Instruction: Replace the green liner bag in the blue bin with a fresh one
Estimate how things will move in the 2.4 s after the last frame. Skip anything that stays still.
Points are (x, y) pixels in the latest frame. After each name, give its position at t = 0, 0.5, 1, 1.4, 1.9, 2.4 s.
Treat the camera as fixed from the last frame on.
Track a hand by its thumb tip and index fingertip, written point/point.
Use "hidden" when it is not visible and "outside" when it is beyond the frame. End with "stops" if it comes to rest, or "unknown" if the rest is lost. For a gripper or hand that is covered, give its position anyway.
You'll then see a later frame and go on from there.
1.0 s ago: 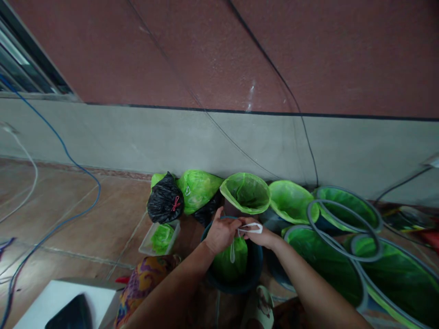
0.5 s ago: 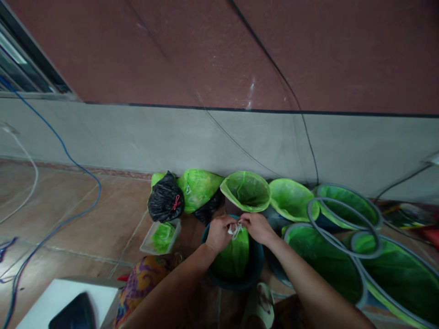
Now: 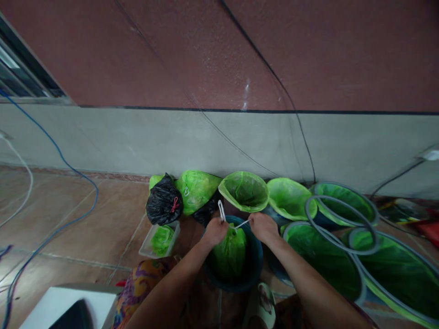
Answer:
right hand: (252, 221)/(249, 225) (239, 218)/(232, 218) (239, 223)/(232, 209) (241, 222)/(234, 211) (238, 225)/(233, 223) (239, 225)/(236, 231)

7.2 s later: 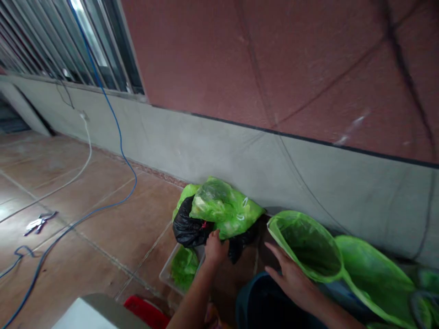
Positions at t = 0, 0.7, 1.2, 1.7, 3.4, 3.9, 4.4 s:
empty green liner bag: (184, 267) (184, 267) (184, 267) (184, 267) hidden hidden (230, 287)
left hand: (225, 242)/(220, 231) outside unknown

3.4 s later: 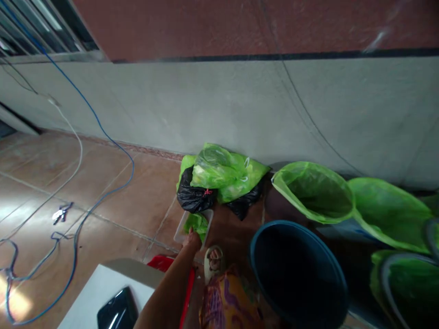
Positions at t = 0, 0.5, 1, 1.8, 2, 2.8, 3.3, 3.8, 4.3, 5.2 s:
empty green liner bag: hidden hidden (229, 240) hidden hidden outside outside hidden hidden outside

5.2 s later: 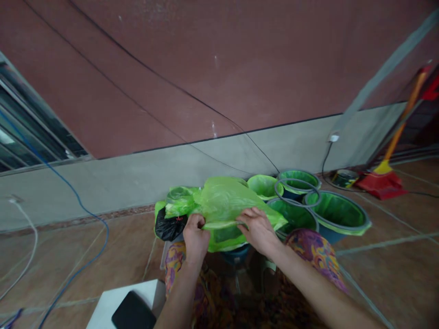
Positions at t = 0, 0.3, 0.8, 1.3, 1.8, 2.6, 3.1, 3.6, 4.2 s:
empty green liner bag: (232, 212) (228, 212) (237, 231) (233, 241) (243, 240) (239, 244) (238, 223) (244, 206) (237, 233)
left hand: (201, 232)/(203, 229) (207, 230)/(210, 219) (212, 226)/(220, 216) (209, 231)/(217, 221) (204, 235)/(211, 226) (197, 224)/(202, 217) (178, 218)/(181, 211) unknown
right hand: (241, 225)/(237, 222) (252, 216)/(247, 216) (260, 216)/(255, 213) (243, 228)/(239, 214) (269, 208)/(264, 201) (256, 204)/(250, 198) (293, 202)/(288, 195) (292, 230)/(284, 232) (294, 223)/(285, 212)

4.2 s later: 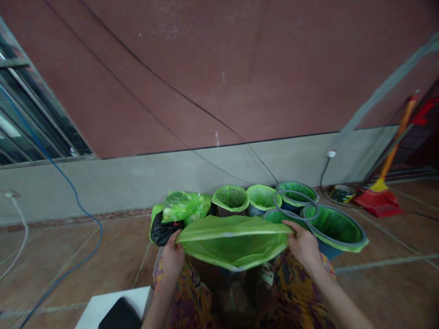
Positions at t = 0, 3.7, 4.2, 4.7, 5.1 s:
empty green liner bag: (235, 241) (221, 236) (224, 239) (226, 237) (229, 237)
left hand: (178, 244)/(181, 230) (219, 242)/(222, 247) (222, 245)/(217, 247) (219, 242)/(217, 245) (215, 241)/(215, 240)

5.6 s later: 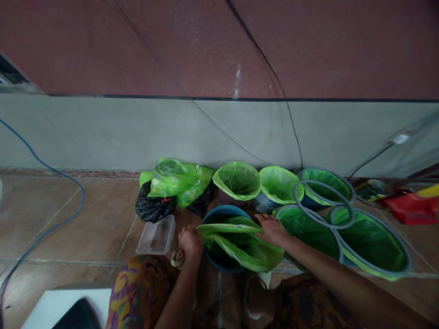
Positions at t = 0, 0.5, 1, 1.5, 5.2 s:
empty green liner bag: (241, 242) (240, 240) (238, 235) (235, 232) (229, 238)
left hand: (194, 231)/(196, 228) (225, 220)/(227, 217) (220, 206)/(221, 206) (215, 205)/(216, 204) unknown
right hand: (257, 234)/(254, 217) (239, 215)/(236, 216) (237, 211)/(235, 210) (240, 206)/(237, 207) (248, 270)/(249, 269)

